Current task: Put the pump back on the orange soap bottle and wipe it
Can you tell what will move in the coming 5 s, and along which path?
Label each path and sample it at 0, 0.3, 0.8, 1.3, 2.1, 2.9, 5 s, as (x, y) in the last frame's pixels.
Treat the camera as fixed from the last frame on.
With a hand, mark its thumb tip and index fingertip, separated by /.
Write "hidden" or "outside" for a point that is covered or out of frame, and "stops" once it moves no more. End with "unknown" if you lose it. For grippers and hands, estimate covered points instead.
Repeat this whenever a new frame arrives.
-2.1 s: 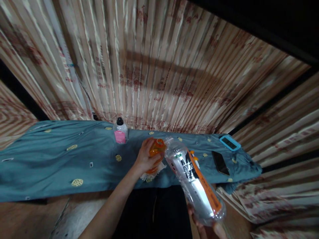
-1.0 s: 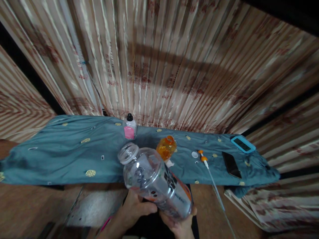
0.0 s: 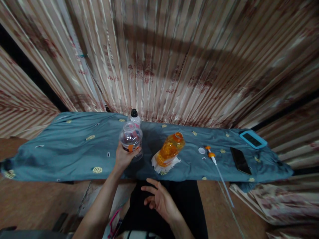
orange pump with white tube: (212, 155) (212, 155) (212, 155) (211, 155) (301, 157) (221, 109) (182, 132)
right hand: (159, 182)/(147, 180) (162, 189)/(149, 185) (180, 189)/(173, 180) (209, 159)/(215, 158) (291, 155)/(275, 150) (208, 115)/(207, 113) (176, 141)/(174, 129)

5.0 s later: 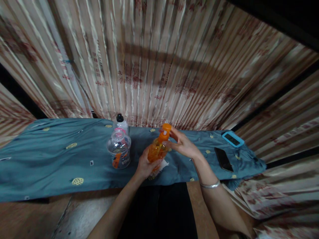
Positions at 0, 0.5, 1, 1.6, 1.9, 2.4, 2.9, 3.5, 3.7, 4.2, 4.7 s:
right hand: (160, 144)/(159, 132) (158, 141)/(160, 133) (157, 139)/(161, 134) (156, 143)/(161, 133) (160, 141)/(159, 135) (162, 139)/(160, 133) (161, 143)/(159, 137) (161, 141)/(161, 138) (158, 139)/(162, 137) (163, 142)/(161, 138) (165, 146)/(162, 140)

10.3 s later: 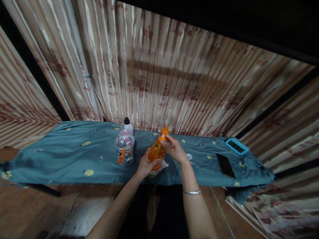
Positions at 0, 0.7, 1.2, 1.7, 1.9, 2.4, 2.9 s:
orange pump with white tube: (163, 137) (162, 138) (162, 138) (161, 137) (156, 135) (154, 131) (164, 139)
white tissue: (161, 167) (161, 167) (161, 167) (161, 167) (150, 172) (167, 163) (170, 139)
left hand: (161, 159)/(156, 149) (160, 159)/(156, 149) (160, 159)/(155, 149) (160, 158)/(155, 150) (158, 156)/(153, 148) (155, 153)/(149, 147) (163, 159)/(151, 137)
right hand: (160, 141)/(159, 138) (158, 138)/(164, 138) (158, 139)/(158, 138) (167, 155)/(167, 151) (159, 168)/(159, 157) (171, 161)/(170, 161) (167, 139)/(162, 137)

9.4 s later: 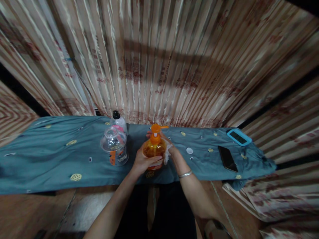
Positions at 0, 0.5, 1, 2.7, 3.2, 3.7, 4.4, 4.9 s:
orange soap bottle: (155, 153) (154, 152) (150, 151) (155, 159) (153, 160) (152, 161) (148, 140) (167, 139)
orange pump with white tube: (156, 136) (155, 137) (150, 132) (159, 143) (158, 141) (157, 139) (152, 120) (176, 125)
white tissue: (167, 151) (165, 143) (162, 156) (151, 142) (158, 157) (163, 168) (149, 164) (146, 162)
left hand: (162, 156)/(155, 143) (162, 156)/(151, 139) (157, 153)/(148, 143) (161, 164)/(153, 143) unknown
right hand: (156, 131)/(150, 136) (167, 135)/(158, 140) (158, 150)/(152, 155) (162, 137)/(159, 141) (157, 153)/(157, 150) (157, 158)/(151, 156) (156, 153)/(156, 149) unknown

